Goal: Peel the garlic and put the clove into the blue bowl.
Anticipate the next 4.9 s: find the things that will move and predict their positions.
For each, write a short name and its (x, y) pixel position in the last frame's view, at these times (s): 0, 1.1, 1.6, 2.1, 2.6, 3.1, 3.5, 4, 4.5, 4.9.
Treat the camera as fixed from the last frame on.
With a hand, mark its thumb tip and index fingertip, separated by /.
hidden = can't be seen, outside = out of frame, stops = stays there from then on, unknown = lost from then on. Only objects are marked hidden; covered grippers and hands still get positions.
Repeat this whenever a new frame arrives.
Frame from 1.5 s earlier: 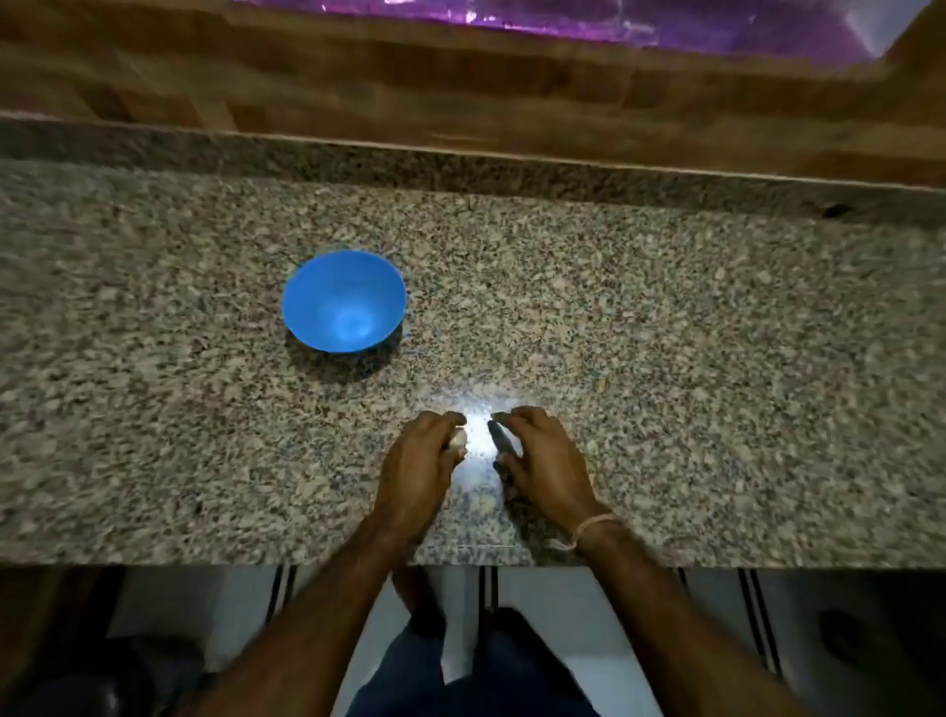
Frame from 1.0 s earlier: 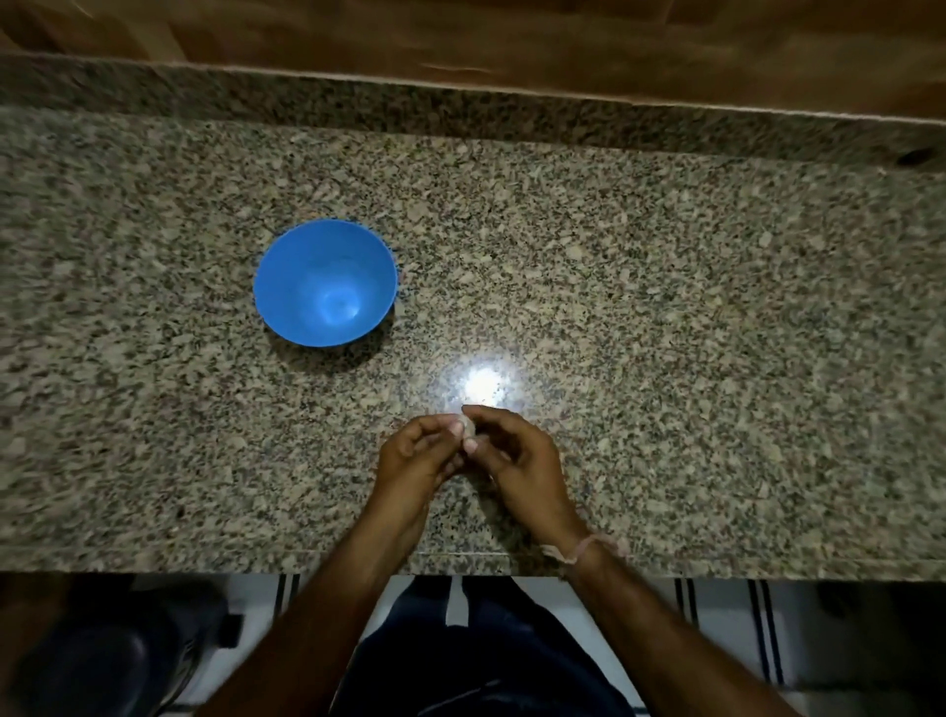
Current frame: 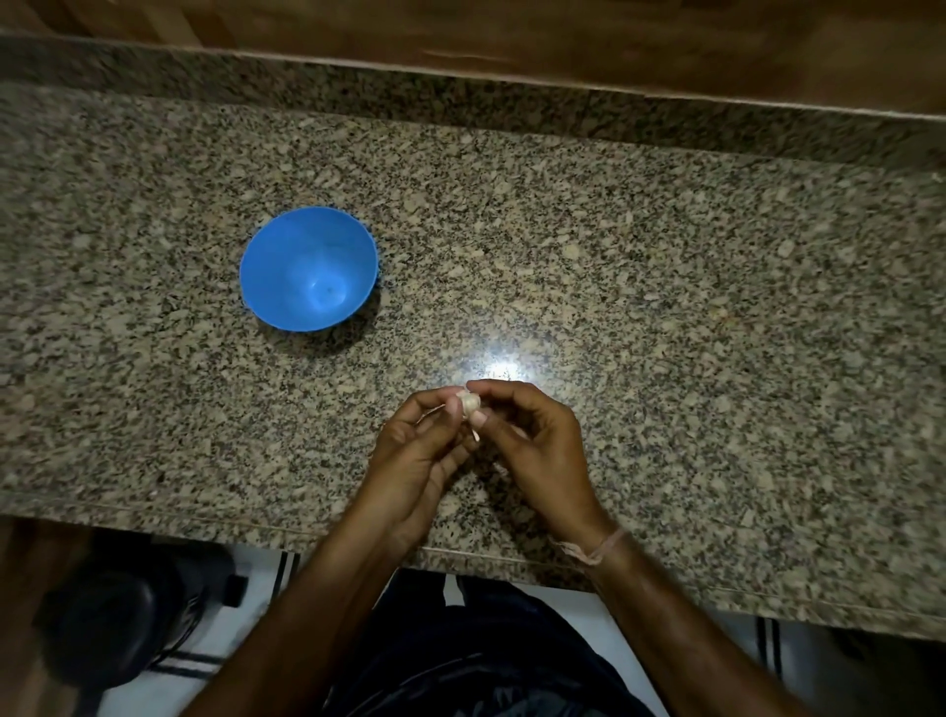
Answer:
small garlic bulb with stem: (469, 404) (449, 425) (424, 440) (408, 459) (412, 445) (422, 426) (411, 407) (431, 420) (425, 409) (420, 401)
pale garlic clove: hidden hidden hidden hidden hidden hidden (436, 416) (437, 419) (466, 424) (461, 450)
left hand: (458, 403)/(464, 396) (441, 421)/(447, 408) (415, 426)/(422, 427) (397, 444)/(407, 446) (410, 424)/(414, 431) (417, 415)/(420, 415) (430, 409)/(422, 388) (436, 415)/(436, 415) (431, 387)/(429, 385) (418, 427)/(400, 399)
right hand: (477, 415)/(475, 387) (450, 425)/(446, 405) (416, 439)/(419, 420) (425, 461)/(412, 450) (412, 441)/(392, 433) (425, 425)/(412, 421) (439, 415)/(435, 416) (436, 414)/(438, 414) (467, 427)/(463, 429) (458, 451)/(460, 452)

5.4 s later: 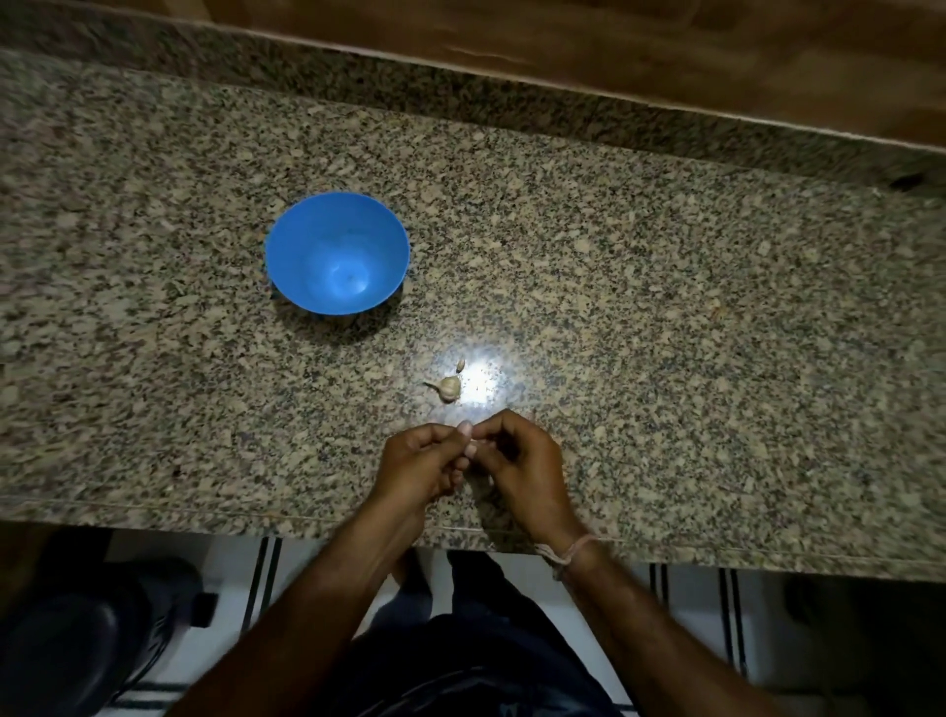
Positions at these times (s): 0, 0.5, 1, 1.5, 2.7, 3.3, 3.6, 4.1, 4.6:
pale garlic clove: (471, 441) (465, 449) (469, 456) (464, 443) (475, 411) stops
left hand: (468, 423)/(472, 446) (463, 444)/(459, 451) (466, 462)/(442, 407) (457, 432)/(457, 442) (453, 408)/(468, 428) (454, 403)/(466, 426) (464, 409)/(465, 428) (463, 407)/(467, 435) (468, 410)/(467, 422)
right hand: (471, 443)/(474, 440) (469, 452)/(471, 454) (479, 448)/(476, 452) (465, 439)/(464, 459) (483, 409)/(479, 439) (483, 413)/(484, 445) (475, 416)/(485, 450) (487, 408)/(489, 437) (479, 406)/(480, 434)

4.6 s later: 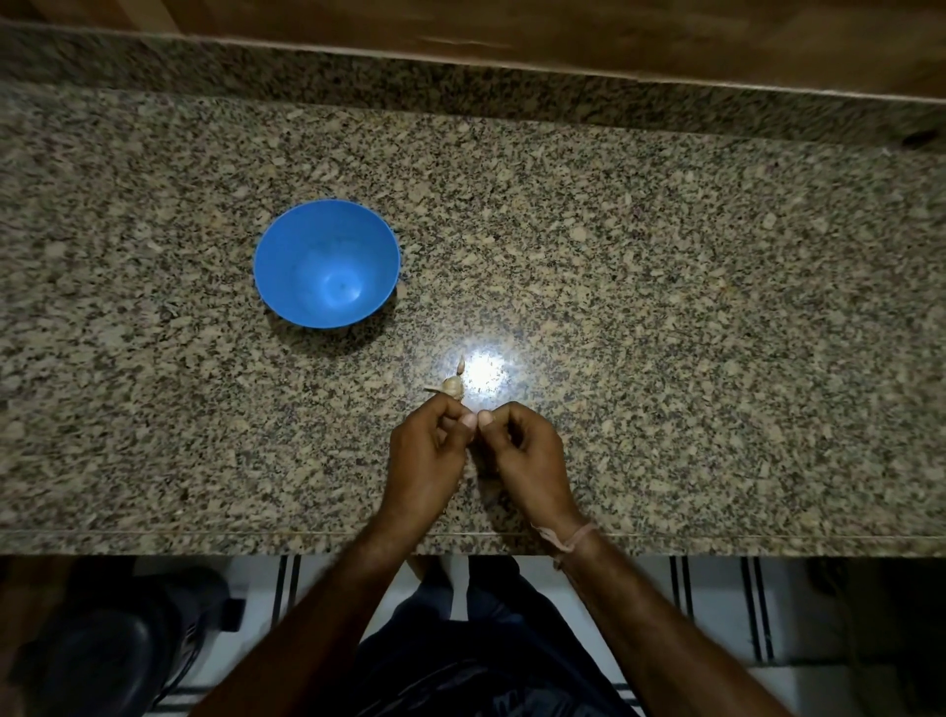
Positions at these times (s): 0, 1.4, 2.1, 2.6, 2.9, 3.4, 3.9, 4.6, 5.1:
right hand: (481, 410)/(483, 439) (497, 418)/(503, 443) (497, 422)/(497, 445) (485, 423)/(478, 432) (487, 418)/(480, 435) (484, 421)/(478, 433) (488, 425)/(482, 436) (484, 423)/(479, 429) (481, 420)/(478, 414)

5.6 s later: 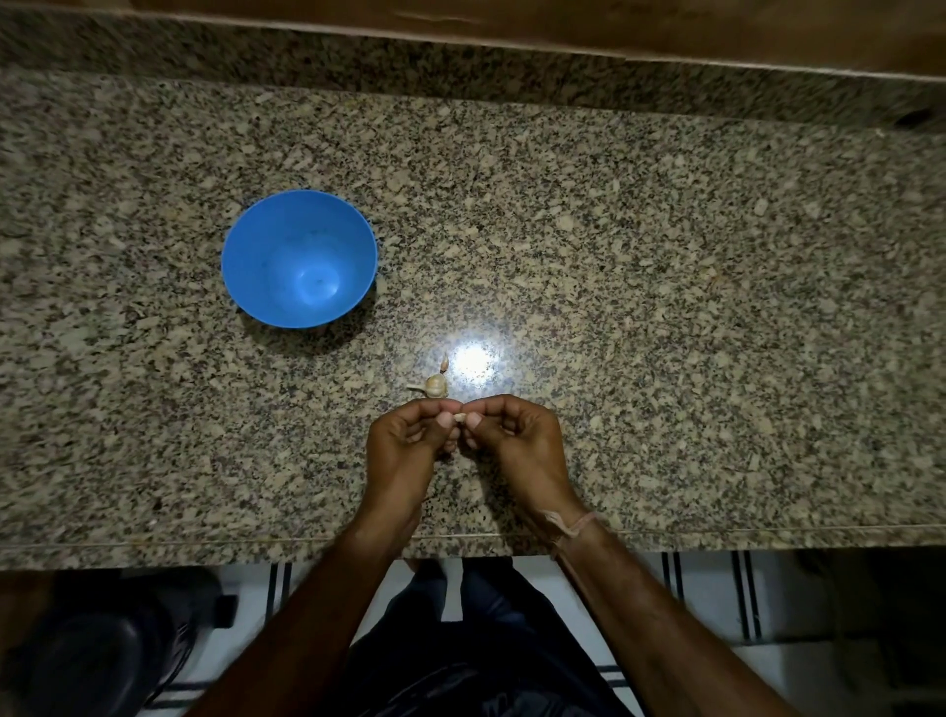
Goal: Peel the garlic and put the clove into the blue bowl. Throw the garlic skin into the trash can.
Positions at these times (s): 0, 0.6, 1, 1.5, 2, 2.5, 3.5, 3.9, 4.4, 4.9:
pale garlic clove: (458, 418) (467, 412) (463, 411) (467, 407) (479, 405) (465, 413) hidden hidden hidden hidden
bits of garlic skin: hidden hidden hidden hidden hidden hidden (475, 414) (477, 410) (532, 430) (419, 457)
left hand: (446, 417)/(457, 409) (460, 411)/(462, 406) (452, 414)/(459, 409) (454, 408)/(462, 407) (464, 406)/(471, 386) (456, 403)/(466, 409) (442, 438)/(435, 415) (460, 427)/(455, 396) (477, 416)/(480, 417) (383, 470)/(392, 475)
right hand: (470, 420)/(464, 416) (478, 410)/(475, 405) (474, 411)/(469, 405) (479, 407)/(471, 408) (488, 394)/(476, 414) (471, 410)/(466, 401) (516, 434)/(511, 403) (483, 420)/(485, 418) (534, 419)/(536, 427) (416, 451)/(419, 457)

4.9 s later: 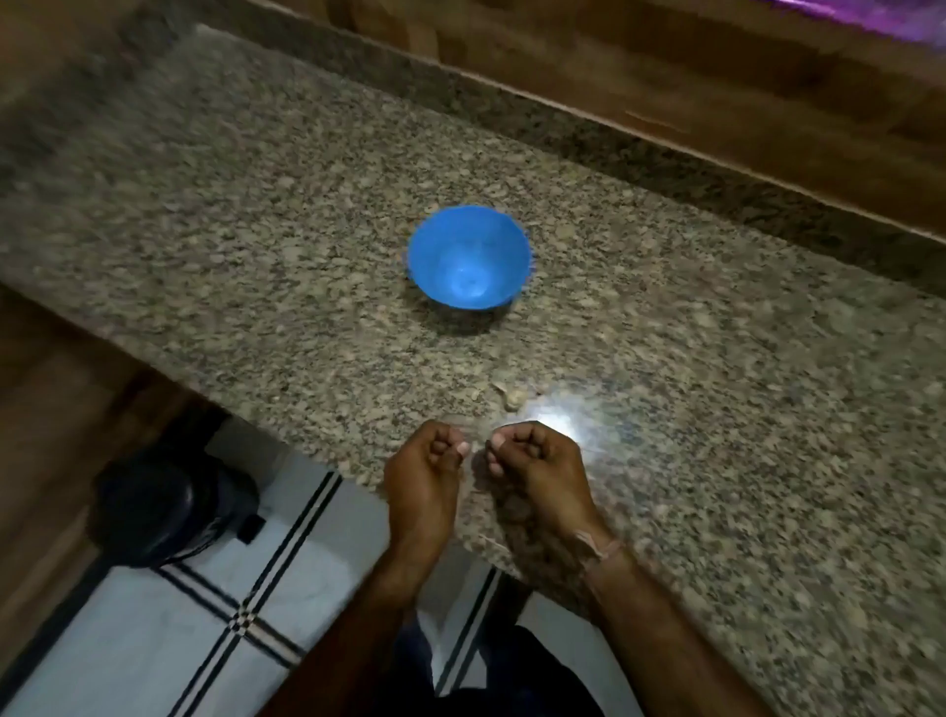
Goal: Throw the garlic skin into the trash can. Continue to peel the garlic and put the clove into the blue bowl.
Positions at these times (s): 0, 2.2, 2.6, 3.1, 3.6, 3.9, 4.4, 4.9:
pale garlic clove: hidden hidden hidden hidden hidden (478, 395) (477, 291) (458, 280)
left hand: (458, 442)/(464, 447) (35, 500)/(74, 497) outside (262, 445)/(265, 417) (471, 412)/(467, 390) (461, 394)/(477, 397) (475, 284)/(478, 278) (486, 424)/(483, 399)
right hand: (491, 441)/(491, 447) (65, 473)/(91, 492) outside (299, 439)/(302, 420) (533, 431)/(540, 401) (535, 426)/(558, 392) (533, 424)/(554, 385) (538, 400)/(534, 389)

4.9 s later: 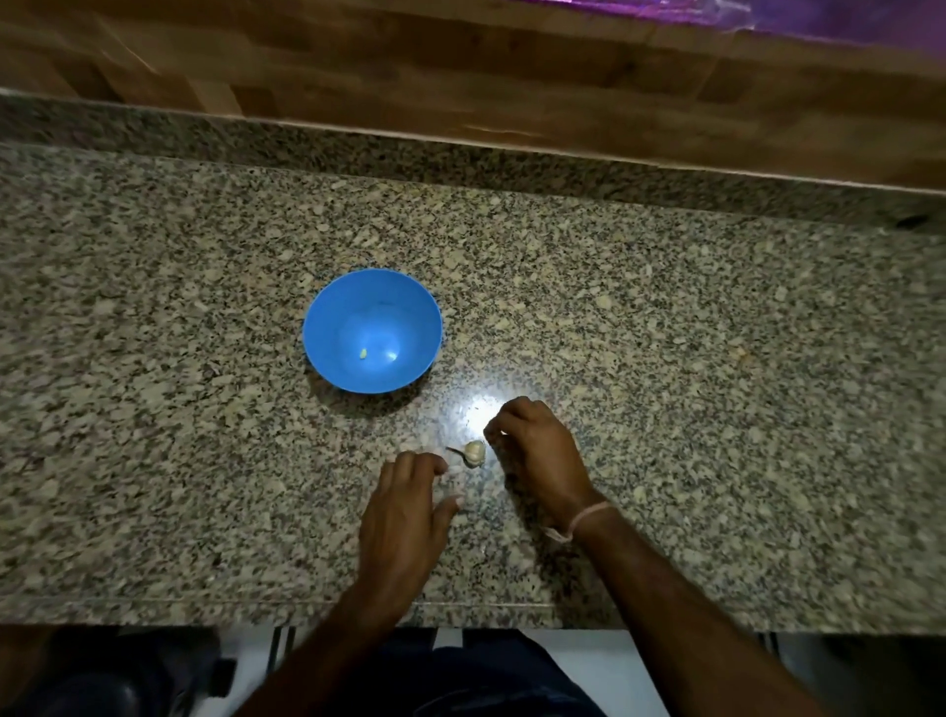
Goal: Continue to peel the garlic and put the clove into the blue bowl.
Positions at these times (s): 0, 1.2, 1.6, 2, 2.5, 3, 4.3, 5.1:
slim pinkish garlic clove: (495, 435) (496, 503) (511, 507) (509, 501) (507, 497) (512, 500) (539, 493) (535, 494)
left hand: (459, 495)/(445, 471) (482, 498)/(501, 517) (490, 534)/(458, 468) (488, 536)/(460, 468) (485, 535)/(461, 472) (504, 498)/(509, 499) (538, 498)/(542, 501) (521, 507)/(528, 500)
right hand: (496, 444)/(488, 436) (506, 503)/(501, 501) (525, 503)/(521, 511) (516, 493)/(513, 498) (516, 487)/(514, 491) (515, 485)/(514, 516) (543, 476)/(549, 508) (548, 487)/(538, 480)

